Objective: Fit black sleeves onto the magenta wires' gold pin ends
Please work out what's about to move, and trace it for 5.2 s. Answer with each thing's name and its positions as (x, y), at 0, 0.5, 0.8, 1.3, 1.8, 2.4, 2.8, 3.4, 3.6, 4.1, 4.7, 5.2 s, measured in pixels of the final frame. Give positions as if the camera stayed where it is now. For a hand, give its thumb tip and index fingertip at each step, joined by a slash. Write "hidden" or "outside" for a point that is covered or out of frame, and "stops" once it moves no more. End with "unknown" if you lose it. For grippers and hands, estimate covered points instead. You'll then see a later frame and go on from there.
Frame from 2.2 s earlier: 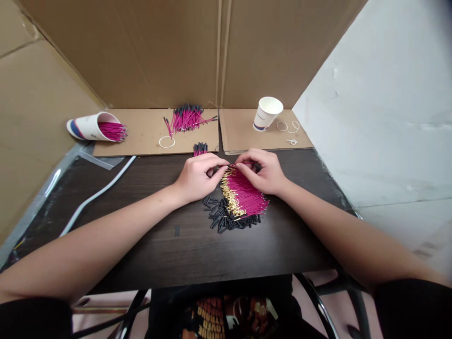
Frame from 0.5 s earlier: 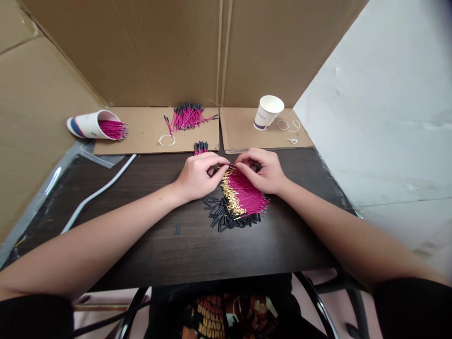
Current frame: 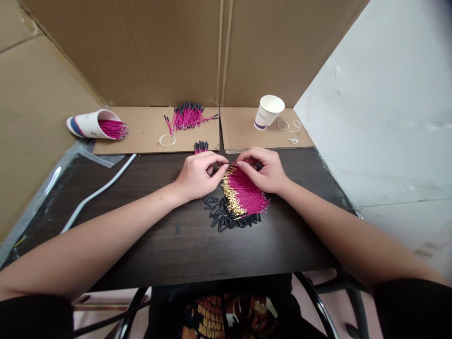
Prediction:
magenta wire with gold pin: (234, 164) (235, 161) (240, 155) (237, 161) (206, 158) (206, 157) hidden hidden hidden hidden hidden hidden
black sleeve: (227, 164) (225, 163) (232, 150) (243, 150) (206, 147) (208, 147) hidden hidden hidden hidden hidden hidden
left hand: (227, 166)/(228, 166) (226, 168)/(226, 159) (227, 166)/(227, 163) (233, 173)/(231, 176) (208, 163)/(202, 169) (207, 163)/(200, 168) (222, 163)/(223, 163) (221, 163)/(219, 164) (218, 163)/(213, 161) (223, 166)/(223, 168) (222, 167)/(220, 168) (224, 167)/(224, 169)
right hand: (239, 163)/(238, 166) (240, 160)/(239, 161) (240, 157)/(241, 159) (235, 165)/(237, 167) (239, 164)/(239, 161) (238, 170)/(239, 173) (239, 172)/(240, 174) (239, 172)/(239, 174) (239, 172)/(240, 174) (239, 172)/(239, 174) (239, 172)/(240, 174) (237, 188)/(238, 188)

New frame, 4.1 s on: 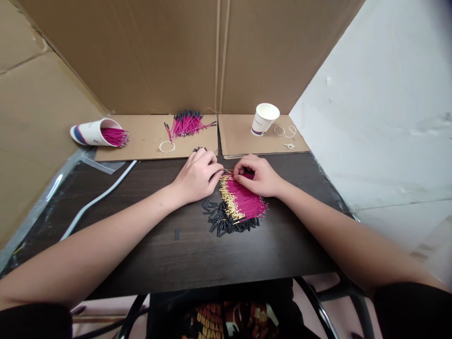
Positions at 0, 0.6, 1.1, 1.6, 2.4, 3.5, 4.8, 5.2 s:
right hand: (237, 177)/(237, 179) (237, 177)/(238, 179) (236, 193)/(237, 193) (237, 191)/(238, 194) (238, 200)/(238, 197) (236, 170)/(236, 173) (237, 173)/(236, 176) (235, 174)/(234, 177)

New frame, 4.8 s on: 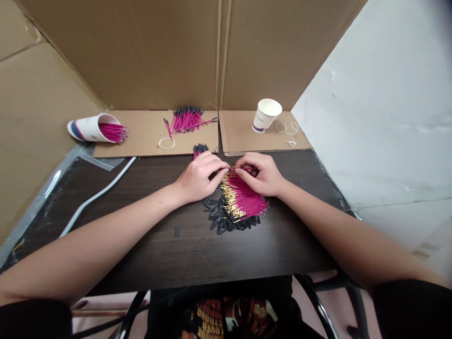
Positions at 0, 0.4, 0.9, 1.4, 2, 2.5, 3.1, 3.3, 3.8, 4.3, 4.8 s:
magenta wire with gold pin: (235, 169) (235, 169) (235, 166) (236, 164) (237, 163) (241, 158) (238, 165) (238, 166) (235, 166) (236, 163) (238, 161)
black sleeve: (230, 169) (229, 169) (226, 166) (242, 154) (244, 153) hidden hidden hidden hidden hidden hidden
left hand: (227, 171)/(231, 170) (228, 171)/(231, 172) (226, 171)/(227, 167) (230, 173)/(229, 172) (229, 175)/(225, 180) (224, 166)/(222, 171) (231, 172)/(234, 171) (231, 173)/(233, 172) (228, 174)/(228, 175) (226, 167)/(226, 163) (226, 164)/(228, 162)
right hand: (237, 171)/(237, 174) (236, 171)/(235, 174) (237, 166)/(236, 167) (238, 162)/(238, 171) (239, 158)/(238, 160) (241, 164)/(244, 168) (232, 176)/(234, 178) (231, 177)/(232, 179) (241, 158)/(243, 159) (237, 164)/(236, 165) (239, 162)/(236, 164)

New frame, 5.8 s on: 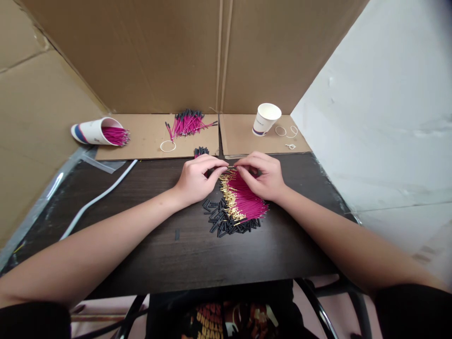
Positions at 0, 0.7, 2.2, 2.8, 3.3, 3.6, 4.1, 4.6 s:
magenta wire with gold pin: (237, 167) (237, 167) (234, 170) (234, 170) (235, 171) (234, 171) (235, 171) (243, 160)
left hand: (226, 168)/(229, 168) (227, 168)/(230, 168) (229, 173)/(229, 168) (227, 171)/(228, 172) (228, 171)/(228, 172) (228, 172)/(228, 172) (227, 172)/(228, 173) (228, 176)/(229, 178)

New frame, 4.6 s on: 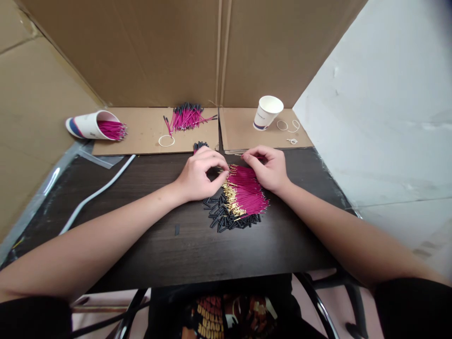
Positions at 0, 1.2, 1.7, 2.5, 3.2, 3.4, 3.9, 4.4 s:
magenta wire with gold pin: (244, 155) (241, 158) (241, 162) (239, 162) (237, 166) stops
left hand: (228, 171)/(229, 173) (218, 202)/(221, 203) (228, 170)/(227, 169) (229, 167)/(228, 162) (230, 171)/(230, 170) stops
right hand: (244, 155)/(242, 161) (241, 159)/(240, 163) (241, 161)/(241, 166) (242, 162)/(241, 169) (239, 167)/(237, 172) stops

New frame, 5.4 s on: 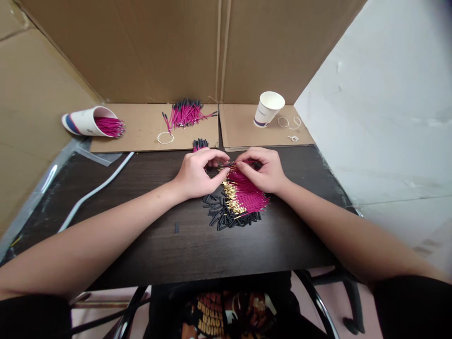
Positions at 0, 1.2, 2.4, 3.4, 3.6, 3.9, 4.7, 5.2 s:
magenta wire with gold pin: (234, 164) (236, 159) (206, 156) hidden hidden hidden hidden hidden
black sleeve: (226, 166) (244, 147) (206, 145) hidden hidden hidden hidden hidden
magenta wire with gold pin: hidden hidden hidden hidden hidden (237, 172) (244, 156) (237, 164)
left hand: (229, 170)/(230, 162) (232, 169)/(232, 168) (206, 161)/(201, 166) (219, 193)/(218, 193) (219, 199)/(223, 195) (220, 197)/(223, 196) (223, 180)/(224, 180) (224, 169)/(224, 168)
right hand: (238, 163)/(236, 168) (236, 159)/(235, 162) (238, 162)/(237, 163) (235, 185)/(239, 183) (235, 182)/(238, 184) (235, 173)/(239, 175) (241, 152)/(244, 156) (238, 165)/(240, 168)

